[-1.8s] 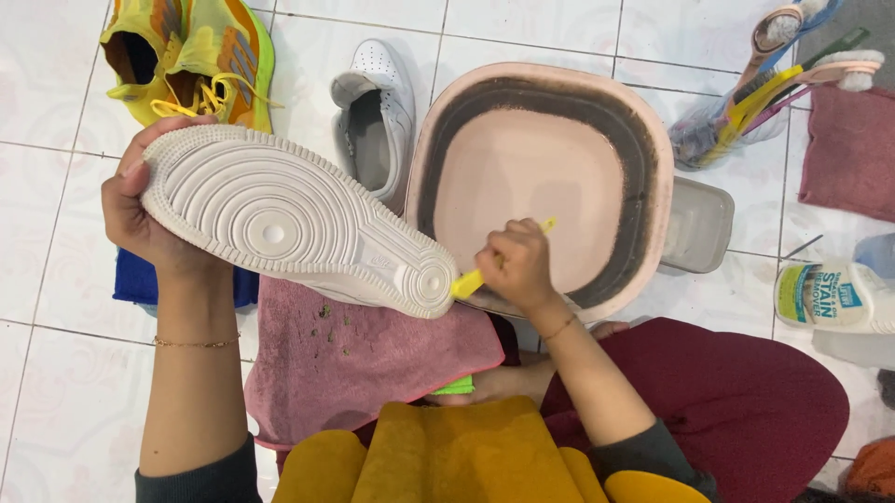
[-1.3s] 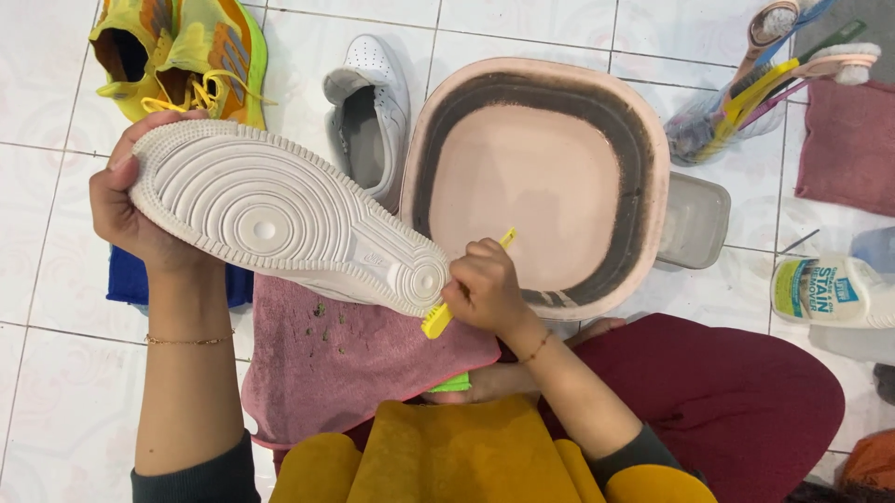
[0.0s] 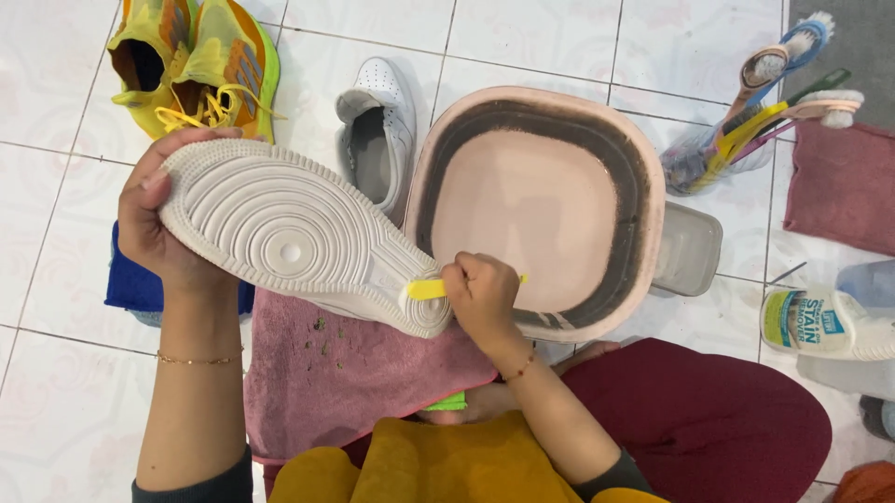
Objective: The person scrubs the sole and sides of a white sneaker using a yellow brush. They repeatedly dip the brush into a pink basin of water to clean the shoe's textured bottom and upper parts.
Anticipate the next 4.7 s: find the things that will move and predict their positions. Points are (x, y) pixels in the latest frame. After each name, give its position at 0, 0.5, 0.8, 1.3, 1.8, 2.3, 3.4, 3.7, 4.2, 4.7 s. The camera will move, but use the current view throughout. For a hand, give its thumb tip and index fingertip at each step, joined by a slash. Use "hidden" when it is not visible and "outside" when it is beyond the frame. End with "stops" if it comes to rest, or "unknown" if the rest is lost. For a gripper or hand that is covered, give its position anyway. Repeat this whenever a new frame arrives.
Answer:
white sneaker: (305, 240) (308, 241) (311, 236) (299, 239) (295, 230) (308, 238) (323, 239) (323, 243) (315, 250) (318, 273)
yellow brush: (463, 285) (496, 284) (466, 309) (455, 284) (434, 279) (461, 270) (469, 275) (468, 268) (444, 265) (434, 245)
left hand: (158, 182)/(206, 130) (167, 182)/(218, 130) (169, 177)/(217, 124) (162, 170)/(214, 121) (164, 153)/(218, 108) (172, 165)/(232, 117) (193, 180)/(241, 120) (187, 185)/(234, 126) (192, 194)/(244, 137) (218, 254)/(264, 177)
right hand: (455, 267)/(465, 286) (492, 268)/(500, 285) (449, 292)/(462, 310) (437, 272)/(450, 287) (413, 271)/(422, 283) (443, 251)/(456, 275) (456, 253)/(462, 271) (456, 246)/(462, 265) (437, 236)/(444, 269) (437, 214)/(437, 256)

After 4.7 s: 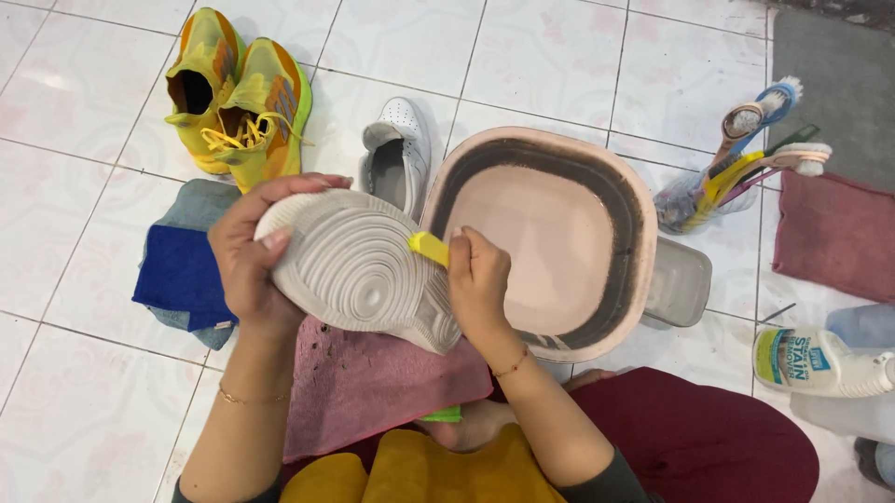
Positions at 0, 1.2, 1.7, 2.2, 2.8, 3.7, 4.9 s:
white sneaker: (359, 272) (329, 272) (342, 286) (338, 275) (338, 273) (365, 272) (374, 272)
yellow brush: (454, 260) (444, 311) (420, 274) (381, 289) (372, 288) (447, 169) (477, 128)
left hand: (281, 248)/(319, 186) (215, 242)/(277, 186) (254, 285)/(323, 222) (230, 270)/(331, 209) (227, 277)/(334, 213) (238, 209)/(360, 181) (306, 226)/(367, 183)
right hand: (459, 232)/(456, 270) (431, 311)/(433, 314) (403, 268)/(408, 276) (354, 299)/(380, 290) (340, 298)/(368, 296) (408, 174)/(427, 194) (448, 134)/(460, 150)

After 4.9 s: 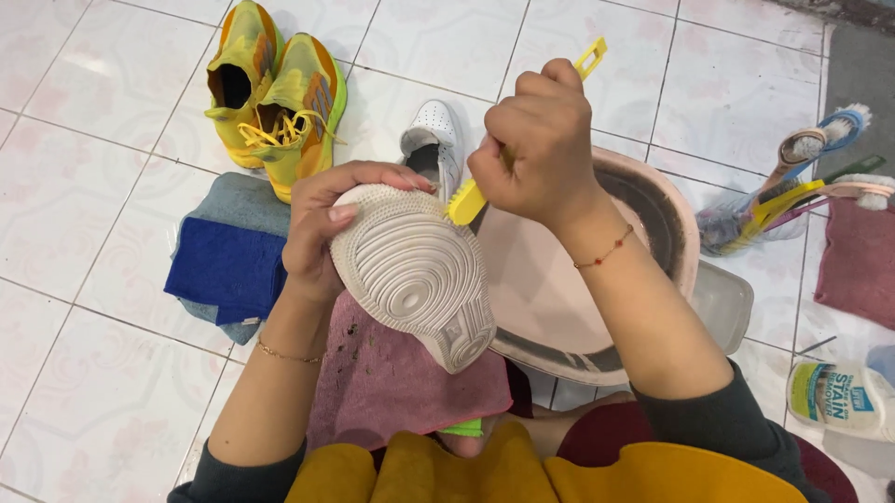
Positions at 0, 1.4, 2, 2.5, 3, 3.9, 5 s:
yellow brush: (524, 134) (513, 152) (497, 197) (525, 183) (526, 186) (541, 177) (517, 224)
left hand: (347, 227)/(408, 185) (343, 200)/(408, 171) (333, 184)/(395, 154) (328, 189)/(394, 158) (330, 194)/(397, 162) (324, 198)/(389, 164) (316, 198)/(380, 168)
right hand: (493, 138)/(505, 156) (478, 153)/(494, 172) (466, 201)/(479, 215) (497, 180)/(510, 200) (499, 176)/(513, 199) (520, 163)/(530, 187) (494, 209)/(511, 234)

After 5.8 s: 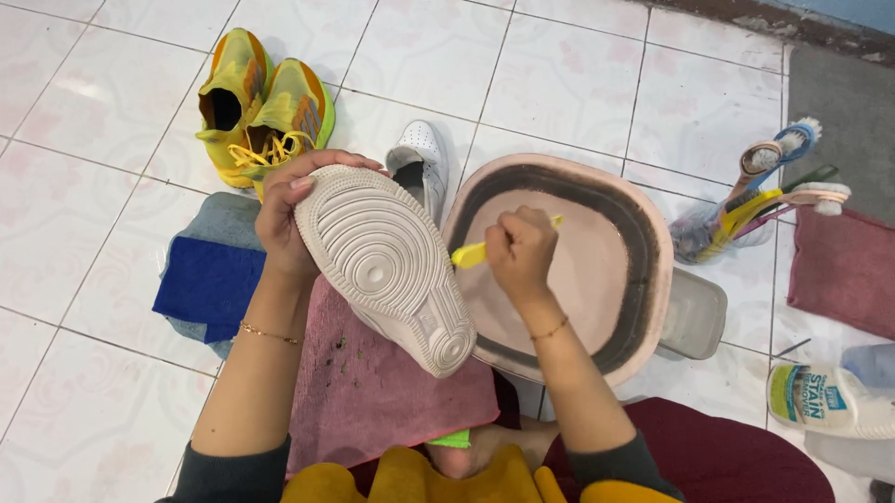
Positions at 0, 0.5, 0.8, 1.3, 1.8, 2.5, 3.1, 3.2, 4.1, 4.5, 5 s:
white sneaker: (383, 271) (388, 270) (382, 265) (362, 251) (375, 246) (370, 256) (374, 262) (373, 260) (378, 264) stops
yellow brush: (505, 242) (515, 255) (514, 288) (521, 291) (475, 330) (497, 300) (484, 292) (501, 279) (485, 263) (450, 272) (489, 231)
left hand: (299, 189)/(358, 162) (301, 186)/(362, 159) (293, 180)/(352, 154) (261, 156)/(316, 136) (283, 140)/(342, 125) (256, 144)/(334, 139) (247, 151)/(339, 145) (248, 151)/(338, 144) (260, 157)/(347, 148) (268, 154)/(353, 147) (268, 155)/(354, 146)
right hand: (497, 225)/(506, 249) (510, 237)/(515, 262) (508, 270)/(512, 294) (507, 277)/(512, 297) (451, 318)/(463, 336) (485, 287)/(485, 306) (467, 277)/(474, 301) (489, 261)/(494, 285) (476, 243)/(481, 271) (423, 269)/(436, 284) (460, 223)/(473, 244)

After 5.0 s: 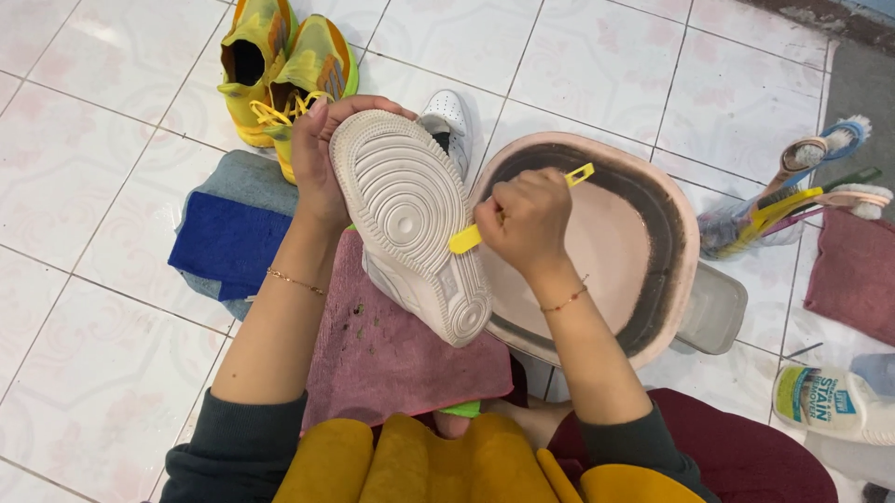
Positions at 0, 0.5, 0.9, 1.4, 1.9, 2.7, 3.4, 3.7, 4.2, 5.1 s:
white sneaker: (408, 231) (411, 231) (412, 232) (332, 310) (376, 359) (391, 322) (399, 319) (400, 316) (400, 316) (397, 323)
yellow brush: (519, 208) (492, 243) (575, 216) (747, 350) (738, 323) (508, 320) (454, 364) (493, 314) (496, 312) (521, 301)
left hand: (307, 104)/(393, 105) (310, 102)/(393, 107) (331, 117)/(396, 111) (275, 330)/(276, 250) (336, 447)/(294, 382) (335, 412)/(311, 366) (343, 416)/(328, 365) (345, 414)/(329, 364) (341, 415)/(321, 364) (337, 429)/(328, 367)
right hand: (490, 198)/(501, 220) (462, 238)/(472, 251) (552, 193)/(545, 213) (720, 327)/(736, 334) (724, 309)/(733, 307) (480, 300)/(503, 329) (437, 334)/(453, 347) (458, 307)/(478, 321) (461, 300)/(486, 323) (492, 283)/(511, 305)

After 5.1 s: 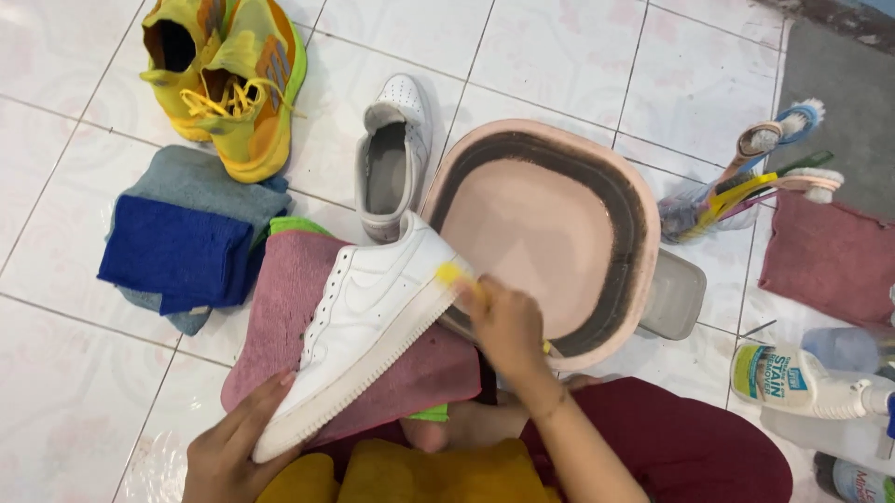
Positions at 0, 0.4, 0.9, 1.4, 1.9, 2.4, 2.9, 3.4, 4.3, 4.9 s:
white sneaker: (364, 331) (366, 332) (371, 330) (371, 325) (379, 326) (385, 327) (391, 334) (407, 338) (402, 382) (405, 395)
yellow brush: (489, 305) (455, 346) (464, 328) (491, 299) (425, 391) (467, 360) (541, 279) (570, 302) (709, 330) (538, 307)
left hand: (305, 447)/(290, 384) (306, 447)/(291, 384) (309, 445)/(295, 384) (315, 438)/(305, 377) (333, 429)/(332, 367) (341, 425)/(337, 368) (308, 428)/(325, 378) (287, 376)/(307, 341) (364, 446)/(334, 379) (333, 459)/(342, 413)
right hand: (460, 288)/(480, 308) (421, 338)/(436, 350) (432, 323)/(446, 338) (458, 279)/(489, 309) (372, 405)/(417, 390) (424, 366)/(446, 345) (525, 256)/(542, 295) (535, 300)/(534, 299) (695, 319)/(695, 306) (527, 292)/(534, 314)

